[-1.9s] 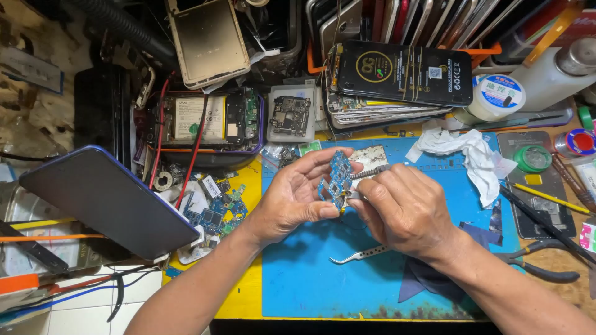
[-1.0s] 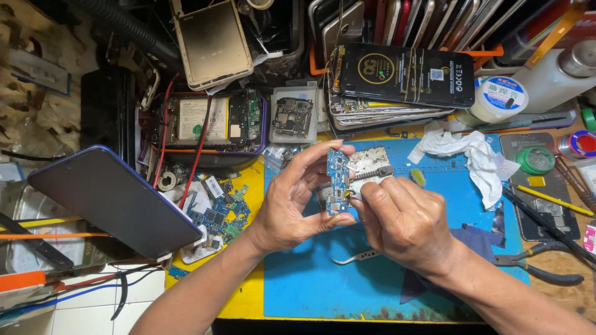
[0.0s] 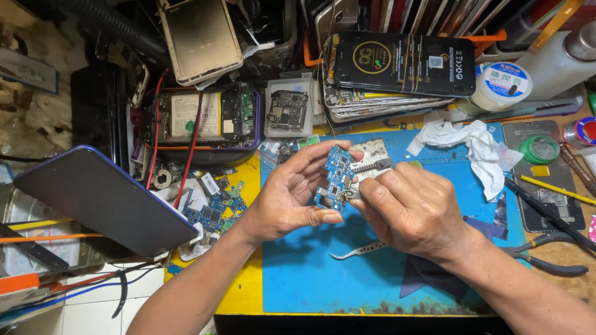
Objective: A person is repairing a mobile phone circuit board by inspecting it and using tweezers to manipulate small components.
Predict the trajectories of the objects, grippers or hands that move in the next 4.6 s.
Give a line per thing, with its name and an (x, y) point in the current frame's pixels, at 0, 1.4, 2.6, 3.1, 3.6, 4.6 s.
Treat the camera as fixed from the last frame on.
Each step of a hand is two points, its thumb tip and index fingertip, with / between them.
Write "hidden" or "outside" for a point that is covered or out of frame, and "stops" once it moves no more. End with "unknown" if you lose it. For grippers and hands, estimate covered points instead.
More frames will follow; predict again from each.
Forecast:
small metal nipper tool: (353, 194) (352, 192) (353, 207) (353, 196) (352, 194) (357, 207)
left hand: (349, 223)/(346, 139) (352, 210)/(333, 149) (338, 233)/(350, 154) (350, 230)/(340, 143) (348, 212)/(332, 147) (342, 230)/(352, 152)
right hand: (359, 195)/(362, 190) (350, 199)/(351, 197) (354, 209)/(361, 199) (353, 203)/(356, 196) (354, 200)/(352, 205) (358, 212)/(358, 204)

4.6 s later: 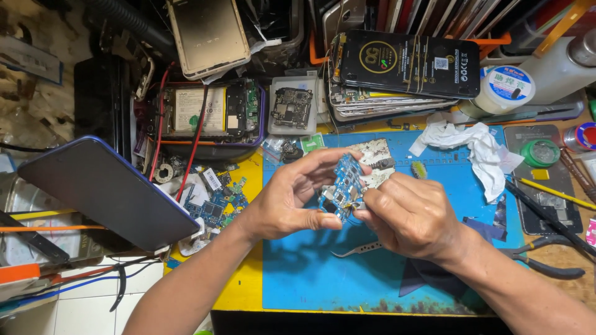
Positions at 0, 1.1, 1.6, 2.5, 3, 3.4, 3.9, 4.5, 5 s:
blue phone circuit board: (346, 185) (338, 176) (340, 173) (346, 177) (344, 176) (339, 177) (343, 173) (352, 193) (347, 184)
small metal nipper tool: (360, 206) (355, 194) (358, 193) (359, 198) (358, 197) (353, 192) (359, 191) (357, 212) (358, 208)
left hand: (345, 229)/(357, 152) (351, 220)/(338, 139) (355, 219)/(347, 138) (347, 218)/(353, 148) (347, 219)/(351, 147) (353, 210)/(341, 150) (343, 210)/(349, 142) (340, 223)/(361, 171) (346, 229)/(355, 152)
right hand: (361, 211)/(361, 203) (354, 199)/(361, 203) (354, 200)/(359, 188) (353, 206)/(361, 192) (358, 202)/(361, 198) (351, 198)/(358, 203) (358, 194)/(362, 181) (355, 216)/(365, 199) (358, 211)/(372, 204)

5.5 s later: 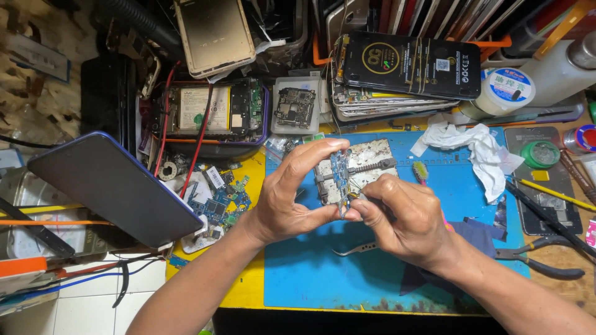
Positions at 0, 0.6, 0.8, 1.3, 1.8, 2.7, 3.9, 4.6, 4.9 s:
blue phone circuit board: (340, 177) (335, 189) (335, 186) (340, 184) (336, 176) (338, 178) (334, 173) stops
small metal nipper tool: (359, 196) (357, 203) (358, 197) (363, 179) (360, 178) (365, 182) (359, 178) (362, 181) (358, 185)
left hand: (352, 212)/(332, 148) (327, 203)/(342, 164) (329, 197)/(344, 160) (343, 207)/(347, 161) (328, 187)/(344, 148) (336, 194)/(344, 150) (330, 177)/(340, 148) (322, 175)/(344, 147) (315, 166)/(347, 148)
right hand: (358, 205)/(368, 200) (355, 208)/(365, 196) (357, 204)/(368, 200) (367, 185)/(374, 195) (364, 182)/(377, 202) (364, 188)/(373, 189) (360, 185)/(368, 186) (366, 189)/(370, 192) (365, 190)/(371, 198)

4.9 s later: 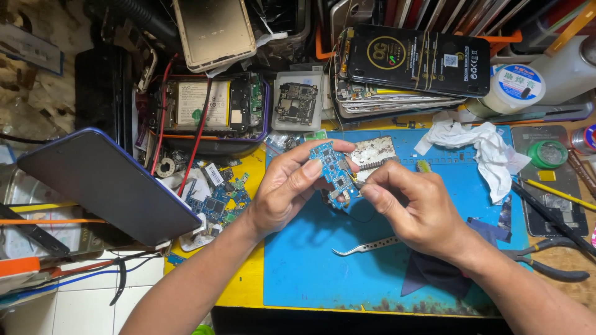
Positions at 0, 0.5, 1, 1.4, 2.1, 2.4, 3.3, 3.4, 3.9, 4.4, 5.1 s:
blue phone circuit board: (333, 174) (330, 171) (336, 179) (339, 181) (345, 182) (336, 172) (332, 178) (332, 178) (337, 179) (335, 170) (340, 188)
small metal nipper tool: (361, 184) (365, 182) (361, 198) (357, 205) (359, 212) (369, 192) (357, 185) (357, 187) (361, 196) (361, 186) (358, 207)
left hand: (318, 165)/(351, 147) (311, 146)/(353, 145) (329, 155)/(359, 147) (337, 159)/(361, 165) (336, 188)/(367, 170) (335, 198)/(350, 148) (358, 220)/(330, 144) (360, 219)/(334, 144) (337, 220)/(353, 148) (344, 214)/(340, 136) (338, 226)/(360, 159)
right hand: (368, 189)/(374, 197) (362, 189)/(372, 181) (360, 197)/(352, 187) (353, 206)/(348, 191) (364, 206)/(356, 190) (365, 200)/(364, 178) (362, 194)/(361, 183) (362, 196)/(362, 187) (367, 204)/(364, 200) (363, 193)/(360, 180) (369, 204)/(363, 215)

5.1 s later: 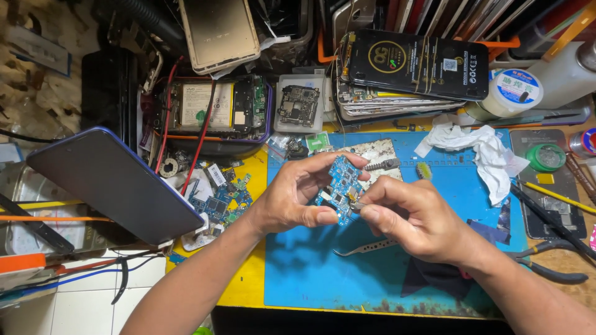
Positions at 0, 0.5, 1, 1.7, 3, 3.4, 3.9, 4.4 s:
blue phone circuit board: (341, 188) (334, 174) (344, 179) (337, 175) (337, 183) (340, 186) (337, 177) (334, 172)
small metal nipper tool: (359, 207) (363, 186) (375, 187) (386, 186) (361, 197) (355, 205) (361, 188) (382, 191)
left hand: (338, 225)/(360, 160) (339, 215)/(344, 139) (356, 224)/(350, 143) (352, 217)/(345, 139) (341, 217)/(349, 148) (333, 216)/(360, 162) (348, 227)/(346, 144) (348, 218)/(345, 138)
right hand: (369, 204)/(363, 215) (366, 191)/(360, 181) (358, 193)/(361, 175) (371, 182)/(370, 168) (362, 202)/(358, 199) (361, 208)/(357, 216) (360, 191)/(359, 185) (365, 189)/(366, 177)

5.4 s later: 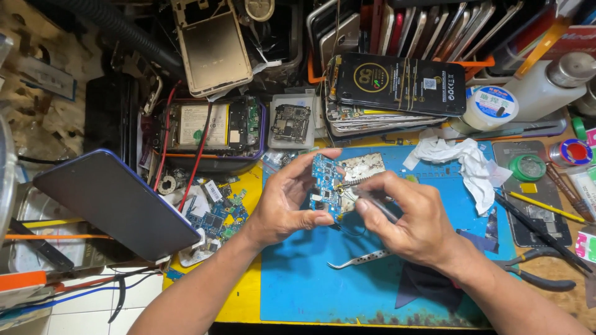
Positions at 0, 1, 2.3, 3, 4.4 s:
small metal nipper tool: (373, 202) (352, 200) (352, 205) (350, 200) (349, 196)
left hand: (336, 225)/(336, 154) (343, 235)/(336, 161) (340, 237)/(341, 172) (338, 231)/(343, 168) (333, 224)/(343, 165)
right hand: (361, 201)/(359, 191) (353, 206)/(350, 199) (352, 213)/(355, 212) (352, 203)/(347, 211) (351, 200)/(348, 199)

